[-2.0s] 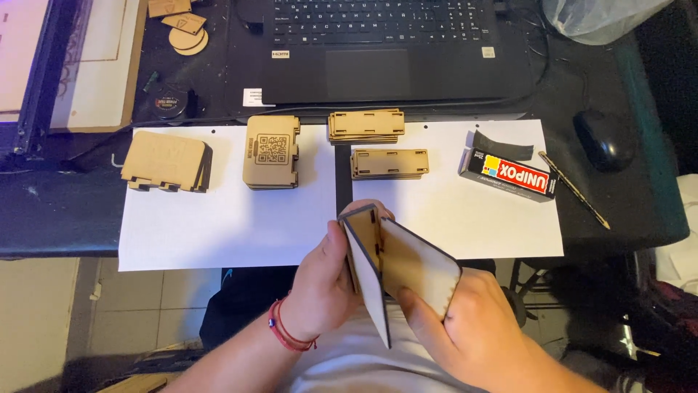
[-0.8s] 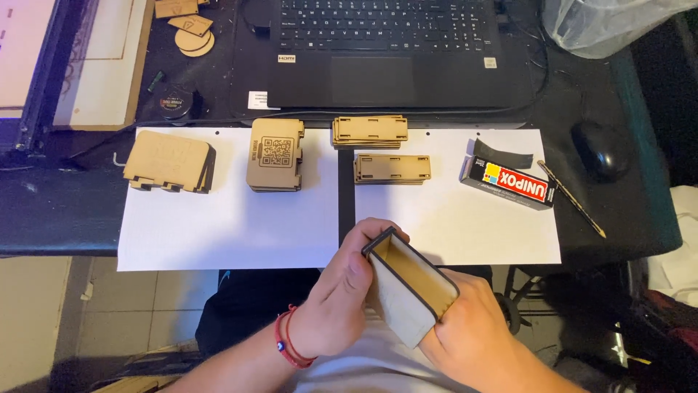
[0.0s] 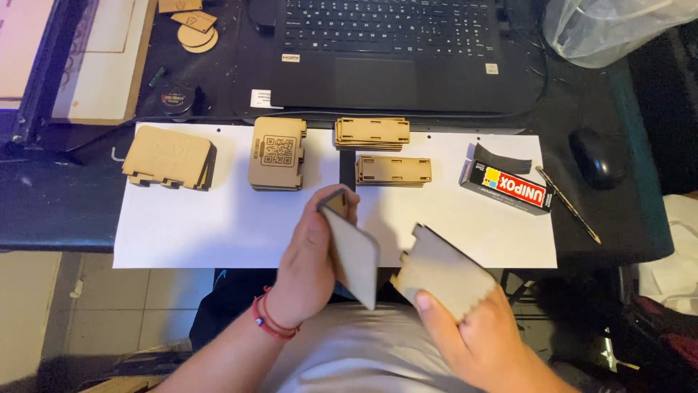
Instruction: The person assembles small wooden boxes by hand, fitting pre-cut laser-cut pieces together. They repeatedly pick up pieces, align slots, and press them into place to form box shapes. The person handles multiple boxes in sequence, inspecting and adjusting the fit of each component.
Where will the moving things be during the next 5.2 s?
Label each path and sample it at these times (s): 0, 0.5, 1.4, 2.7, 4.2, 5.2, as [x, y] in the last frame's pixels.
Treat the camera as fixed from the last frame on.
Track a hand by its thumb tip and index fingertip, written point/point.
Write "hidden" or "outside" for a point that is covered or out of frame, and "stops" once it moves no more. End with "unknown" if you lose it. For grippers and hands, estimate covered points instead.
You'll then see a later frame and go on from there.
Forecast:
wooden panel with QR code: [445, 273] [426, 224] [401, 221] stops
plain wooden panel with tabs: [352, 257] [292, 264] [391, 270] [443, 302] [387, 291] [374, 260]
slotted wooden strip: [335, 204] [297, 239] [362, 225] [317, 258] [339, 292] [326, 251]
left hand: [314, 217]/[353, 197] [259, 211]/[307, 206] [352, 243]/[376, 219] [286, 215]/[348, 225] [333, 287]/[341, 250] [312, 233]/[353, 222]
right hand: [422, 296]/[412, 284] [451, 239]/[439, 216] [386, 278]/[406, 298] [443, 312]/[431, 297] [396, 315]/[391, 312] [376, 281]/[376, 273]

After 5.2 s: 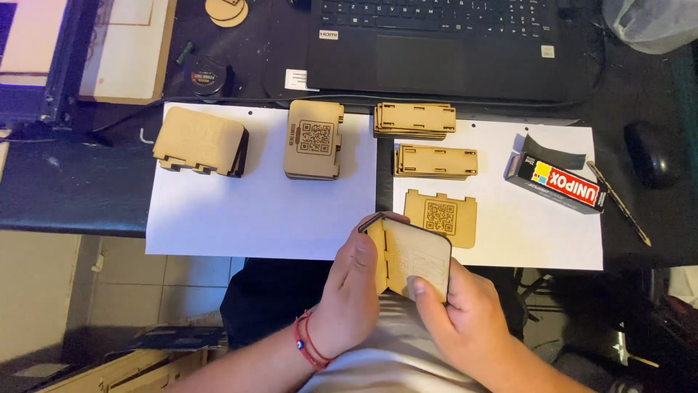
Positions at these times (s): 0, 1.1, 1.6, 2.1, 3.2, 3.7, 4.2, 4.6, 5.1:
plain wooden panel with tabs: [418, 260] [430, 251] [429, 259] [431, 297] [414, 293] [183, 150] [200, 140] stops
slotted wooden strip: [376, 253] [388, 223] [399, 227] [396, 269] [319, 273] [179, 219] [197, 227] [227, 244] [404, 223]
slotted wooden strip: hidden hidden hidden hidden [316, 267] hidden hidden hidden [399, 218]
left hand: [364, 234]/[405, 222] [371, 219]/[421, 207] [399, 244]/[422, 228] [405, 295]/[402, 258] [350, 280]/[345, 276] [179, 179]/[177, 183] [183, 197]/[197, 180] [235, 232]/[242, 210] [411, 234]/[421, 220]
right hand: [421, 283]/[419, 274] [427, 278]/[428, 260] [415, 267]/[420, 265] [410, 302]/[406, 295] [434, 328]/[416, 277] [444, 306]/[413, 280] [453, 291]/[437, 268] [481, 258]/[474, 230] [424, 231]/[420, 217]

